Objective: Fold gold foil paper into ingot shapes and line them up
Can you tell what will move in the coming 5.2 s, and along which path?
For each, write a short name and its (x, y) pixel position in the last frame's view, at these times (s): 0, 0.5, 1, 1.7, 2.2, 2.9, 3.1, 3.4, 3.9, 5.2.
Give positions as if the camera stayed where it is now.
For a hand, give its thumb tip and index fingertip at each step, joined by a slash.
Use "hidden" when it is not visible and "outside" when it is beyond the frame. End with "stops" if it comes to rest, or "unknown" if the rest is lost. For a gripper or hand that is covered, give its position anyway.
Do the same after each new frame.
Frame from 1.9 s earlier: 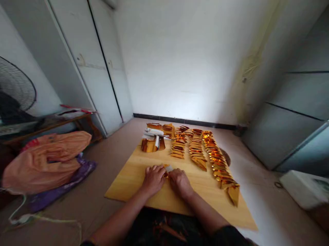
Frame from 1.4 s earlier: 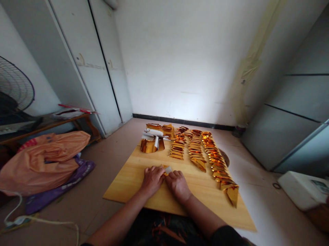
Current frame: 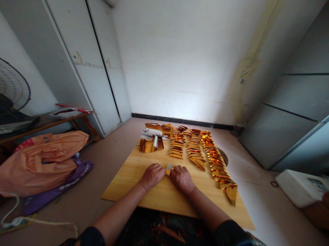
left hand: (165, 172)/(163, 175) (163, 172)/(167, 171) (163, 167)/(167, 162) (163, 167)/(167, 160) (162, 171)/(167, 166) stops
right hand: (171, 174)/(173, 175) (174, 172)/(174, 174) (177, 167)/(176, 169) (176, 167)/(176, 169) (179, 171)/(176, 172) (178, 170)/(178, 172) stops

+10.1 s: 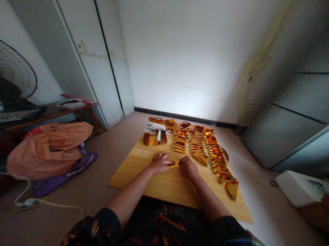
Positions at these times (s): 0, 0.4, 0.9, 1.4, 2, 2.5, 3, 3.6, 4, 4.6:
left hand: (169, 167)/(174, 163) (171, 165)/(175, 162) (171, 164)/(177, 160) (170, 162)/(176, 156) (169, 161)/(174, 159) (172, 161)/(173, 159) (170, 159)/(170, 160) (173, 162)/(172, 159) (173, 161)/(173, 161) (170, 160)/(174, 158)
right hand: (182, 164)/(179, 164) (180, 165)/(178, 164) (178, 164)/(177, 164) (176, 164)/(176, 162) (175, 164)/(175, 163) (179, 162)/(176, 163) (178, 163)/(175, 163) (178, 163)/(175, 163) stops

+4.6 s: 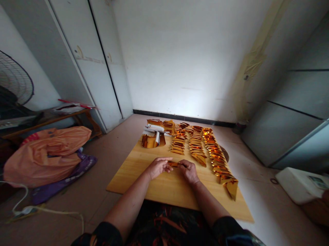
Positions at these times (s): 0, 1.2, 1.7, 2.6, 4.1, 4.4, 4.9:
left hand: (169, 162)/(173, 159) (173, 164)/(173, 157) (173, 167)/(174, 157) (173, 164)/(174, 160) (175, 167)/(174, 162) (175, 167)/(175, 162) (172, 164)/(171, 156)

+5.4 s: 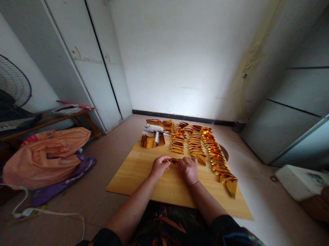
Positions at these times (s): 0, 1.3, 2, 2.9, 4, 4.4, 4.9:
folded gold foil ingot: (174, 161) (177, 155) (190, 135) (187, 129) (188, 128) (188, 125) hidden
left hand: (171, 162)/(171, 158) (174, 156)/(173, 154) (180, 161)/(182, 160) (179, 164)/(182, 164) (179, 166)/(183, 166) (180, 165)/(183, 165) (164, 154)/(165, 153)
right hand: (179, 160)/(179, 163) (182, 156)/(182, 160) (194, 135)/(194, 139) (190, 131)/(190, 134) (188, 133)/(189, 133) (186, 130)/(186, 132) (173, 159)/(173, 162)

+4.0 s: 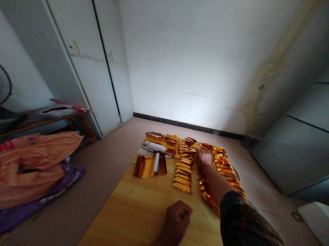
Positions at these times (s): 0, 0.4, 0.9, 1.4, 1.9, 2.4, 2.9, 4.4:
gold foil sheet with white back: hidden hidden hidden (149, 164) (152, 164) (150, 164) (178, 190) (176, 228)
left hand: (186, 216)/(191, 217) (187, 214)/(192, 215) (165, 193)/(167, 190) (157, 170)/(156, 172) (155, 168)/(156, 172) (148, 167)/(149, 171) (167, 190)/(160, 190) (177, 232)/(176, 198)
right hand: (197, 153)/(197, 153) (195, 152)/(195, 154) (178, 201)/(178, 206) (176, 210)/(178, 216) (176, 211)/(177, 216) (176, 210)/(177, 216) (175, 235)/(168, 228) (187, 209)/(187, 194)

